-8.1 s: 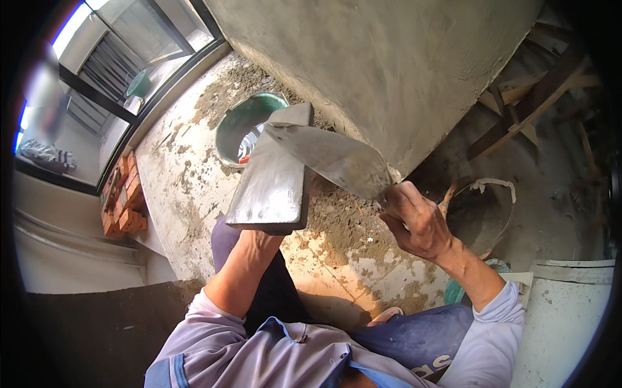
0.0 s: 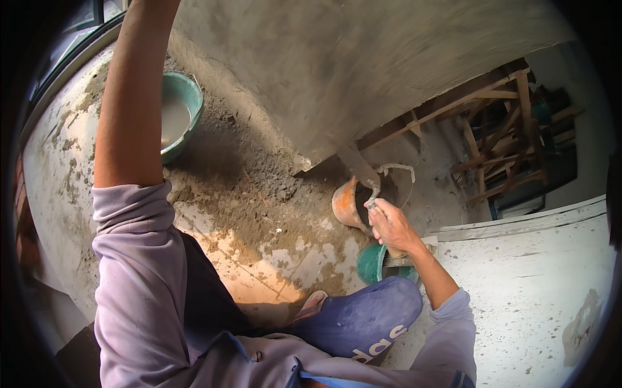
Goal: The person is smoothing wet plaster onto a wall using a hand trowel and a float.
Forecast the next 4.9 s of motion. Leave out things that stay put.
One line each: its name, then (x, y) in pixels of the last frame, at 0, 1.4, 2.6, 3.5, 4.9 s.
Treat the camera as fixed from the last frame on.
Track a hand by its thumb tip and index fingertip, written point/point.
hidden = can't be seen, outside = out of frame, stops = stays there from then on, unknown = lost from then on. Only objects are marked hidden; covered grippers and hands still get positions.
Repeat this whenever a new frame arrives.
rectangular grey plastering float: hidden hidden (263, 143) (392, 62) (218, 175)
pointed trowel with wooden handle: (363, 172) (401, 152) (416, 189) (399, 173) (356, 175)
right hand: (372, 209)/(365, 210) (398, 189)/(388, 187) (412, 212)/(396, 207) (398, 183)/(382, 178) (368, 219)/(369, 206)

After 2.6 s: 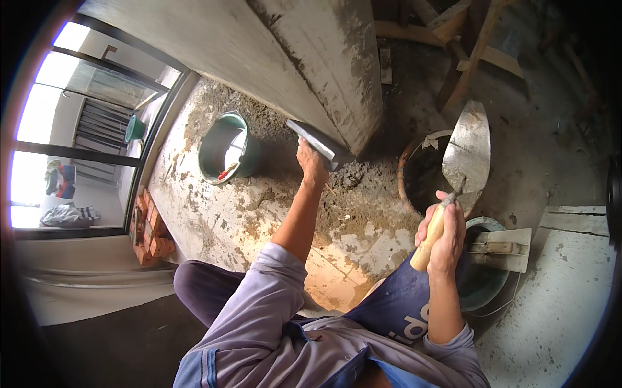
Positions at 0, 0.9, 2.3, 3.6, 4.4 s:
rectangular grey plastering float: (312, 141) (234, 81) (267, 182) (274, 161) (270, 165)
pointed trowel with wooden handle: (465, 167) (450, 143) (367, 164) (387, 152) (377, 162)
left hand: (298, 137)/(311, 132) (223, 82)/(235, 60) (260, 183)/(267, 173) (258, 166)/(259, 155) (254, 172)/(256, 160)
right hand: (454, 204)/(438, 195) (446, 159)/(430, 154) (381, 215)/(389, 198) (394, 192)/(395, 191) (388, 195)/(391, 200)

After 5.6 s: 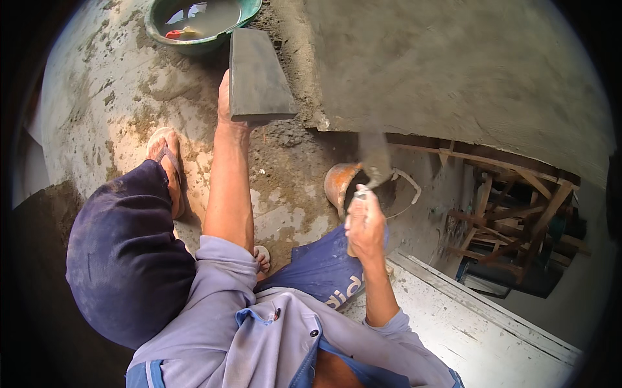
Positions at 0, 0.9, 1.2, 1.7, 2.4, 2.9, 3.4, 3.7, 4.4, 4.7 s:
rectangular grey plastering float: (259, 78) (261, 79) (258, 79) (258, 81) (264, 82) (269, 80) (253, 80) (212, 78) (268, 160) (254, 116)
pointed trowel with wooden handle: (374, 163) (391, 163) (343, 164) (344, 160) (360, 158) (379, 167) (384, 166) (408, 125) (385, 202) (369, 202)
left hand: (237, 67)/(252, 56) (241, 72)/(254, 61) (236, 73)/(251, 64) (237, 75)/(253, 64) (244, 75)/(258, 65) (249, 73)/(263, 64) (232, 77)/(250, 68) (196, 79)/(214, 66) (274, 165)/(294, 142) (267, 137)/(277, 114)
right hand: (357, 199)/(355, 192) (363, 200)/(366, 191) (329, 204)/(336, 201) (327, 199)/(333, 198) (346, 196)/(348, 198) (367, 208)/(369, 194) (407, 196)/(412, 192) (436, 158)/(437, 147) (414, 228)/(384, 242) (390, 236)/(371, 242)

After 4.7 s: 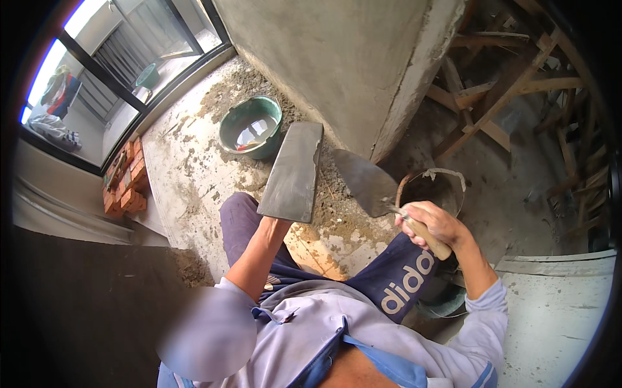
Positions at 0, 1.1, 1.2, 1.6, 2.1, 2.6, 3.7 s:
rectangular grey plastering float: (294, 173) (302, 169) (303, 168) (310, 158) (310, 153) (311, 150) (303, 146)
pointed trowel with wooden handle: (372, 189) (409, 166) (422, 164) (401, 167) (413, 144) (439, 161) outside
left hand: (306, 181)/(306, 167) (286, 168)/(296, 161) (286, 167)/(296, 160) (293, 158)/(305, 150) (294, 150)/(305, 142) (299, 150)/(303, 141) (293, 147)/(298, 137)
right hand: (403, 208)/(398, 223) (409, 206)/(420, 203) (416, 203)/(428, 202) (401, 203)/(413, 197) (418, 188)/(432, 180) (422, 222)/(437, 210) (444, 12)/(461, 36)

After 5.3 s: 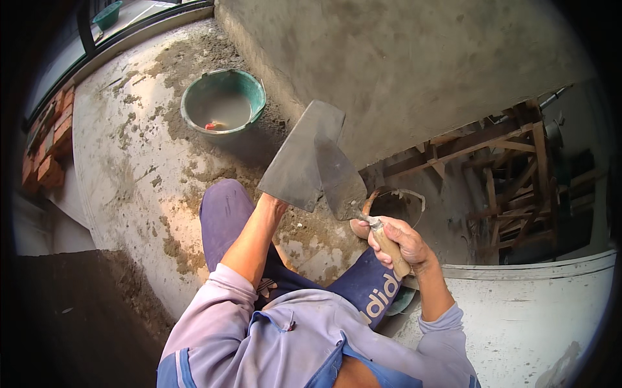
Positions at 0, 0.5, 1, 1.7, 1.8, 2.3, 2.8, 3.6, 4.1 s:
rectangular grey plastering float: (301, 157) (309, 153) (308, 158) (301, 149) (311, 147) (413, 61) (219, 98) (356, 69) (368, 105)
pointed trowel with wooden handle: (342, 189) (369, 198) (454, 111) (448, 89) (486, 92) (438, 250) (419, 251) (409, 240) (407, 241)
left hand: (287, 157)/(297, 146) (291, 158)/(301, 143) (292, 160)/(305, 144) (291, 146)/(302, 135) (304, 140)/(309, 123) (403, 60)/(424, 38) (218, 93)/(217, 91) (338, 71)/(360, 38) (365, 92)/(392, 70)
right hand: (388, 226)/(363, 227) (385, 239)/(391, 224) (432, 167)/(439, 153) (439, 136)/(441, 127) (463, 138)/(464, 127) (409, 274)/(413, 262) (402, 276)/(396, 269) (394, 268)/(389, 259) (392, 269)/(387, 261)

